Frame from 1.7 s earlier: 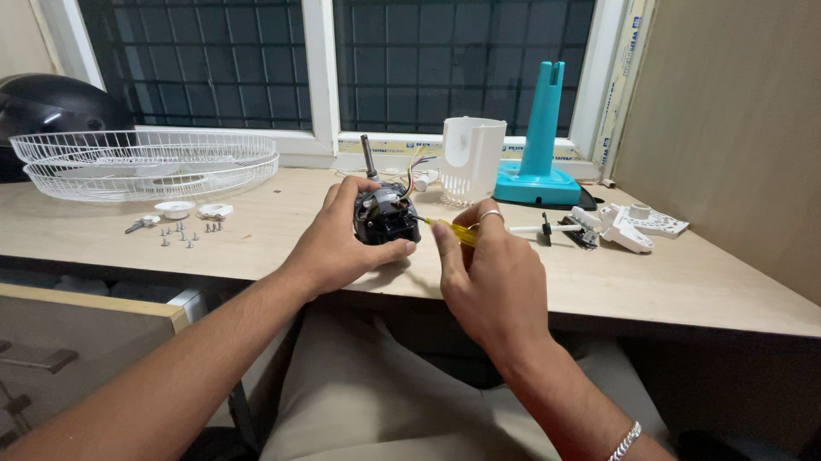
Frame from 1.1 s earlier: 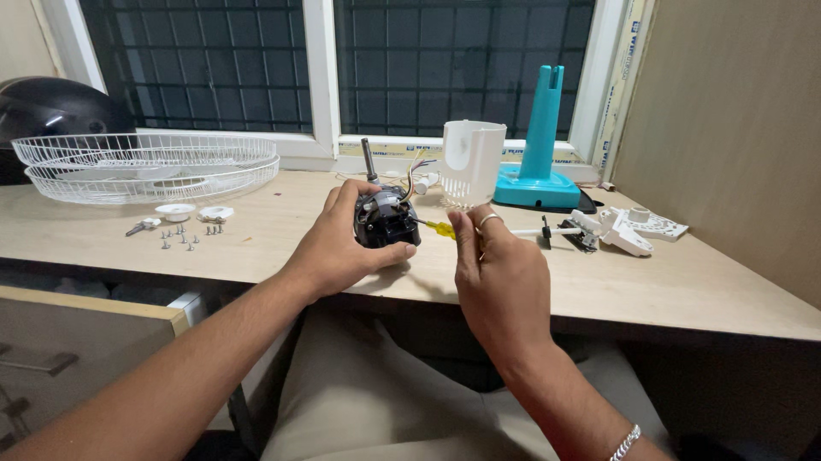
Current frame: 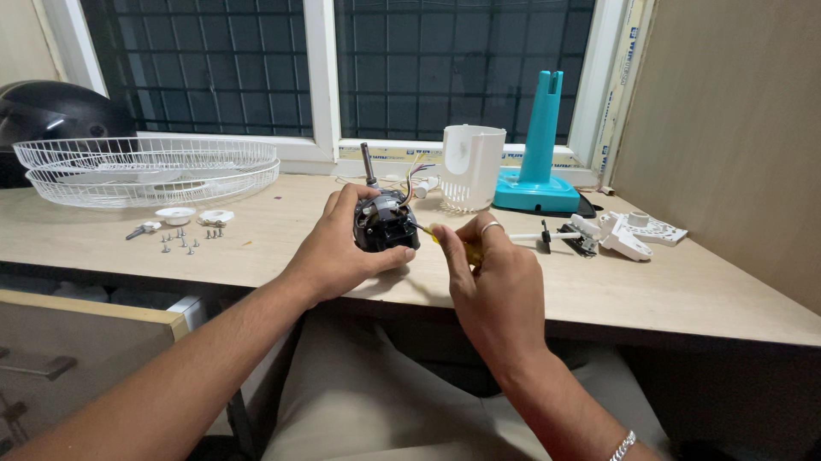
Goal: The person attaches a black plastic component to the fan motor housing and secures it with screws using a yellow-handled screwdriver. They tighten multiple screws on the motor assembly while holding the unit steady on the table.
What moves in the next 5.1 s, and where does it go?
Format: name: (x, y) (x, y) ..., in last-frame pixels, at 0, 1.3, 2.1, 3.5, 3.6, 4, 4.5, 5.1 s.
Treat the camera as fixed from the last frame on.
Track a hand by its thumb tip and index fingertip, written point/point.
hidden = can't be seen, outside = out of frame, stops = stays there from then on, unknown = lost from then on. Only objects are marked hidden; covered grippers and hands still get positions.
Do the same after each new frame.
right hand: (438, 227)/(456, 242) (434, 234)/(449, 247) (442, 252)/(457, 234) (430, 247)/(457, 243) (437, 248)/(459, 232) (441, 226)/(459, 257) (436, 238)/(453, 240) (443, 246)/(456, 236)

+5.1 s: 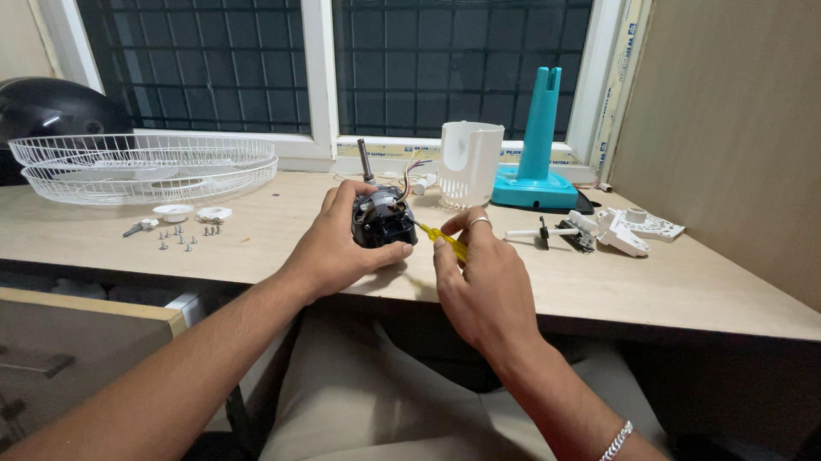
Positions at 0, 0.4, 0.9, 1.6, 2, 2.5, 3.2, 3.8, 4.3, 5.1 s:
yellow-handled screwdriver: (443, 238) (438, 236) (444, 236) (442, 238) (442, 237) (436, 239) (428, 234) (430, 234) (448, 236) (427, 226)
right hand: (441, 241)/(454, 231) (441, 227)/(451, 241) (440, 238)/(451, 235) (429, 241)/(448, 217) (434, 240)/(447, 231) (429, 233)/(439, 238) (435, 225)/(443, 232) (436, 226)/(438, 237) (432, 227)/(439, 220) (430, 216)/(433, 227)

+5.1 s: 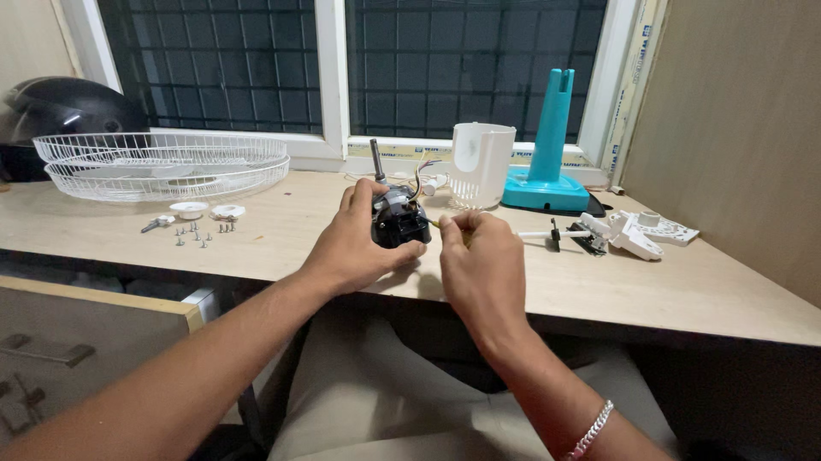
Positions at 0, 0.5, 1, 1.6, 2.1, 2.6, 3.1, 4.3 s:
yellow-handled screwdriver: (440, 225) (519, 222) (528, 253) stops
left hand: (420, 252)/(381, 191) (420, 252)/(385, 189) (413, 255)/(389, 185) (411, 259)/(383, 183) (424, 249)/(381, 188) (425, 249)/(385, 189) (427, 254)/(393, 186) (377, 243)/(392, 183)
right hand: (444, 214)/(446, 226) (526, 221)/(519, 216) (528, 261)/(521, 246) (533, 251)/(537, 249) (537, 252)/(541, 247) (539, 251)/(544, 247) (538, 253)/(542, 248) (536, 255)/(540, 252)

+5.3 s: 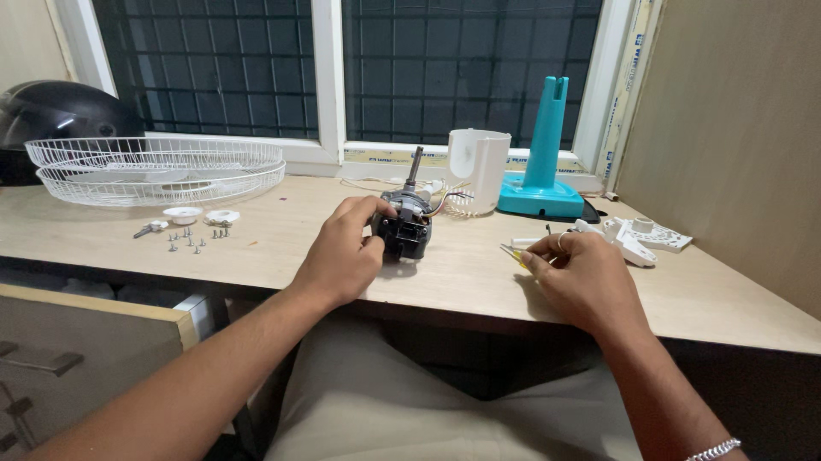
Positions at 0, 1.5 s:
left hand: (370, 242)/(389, 215) (403, 248)/(395, 213)

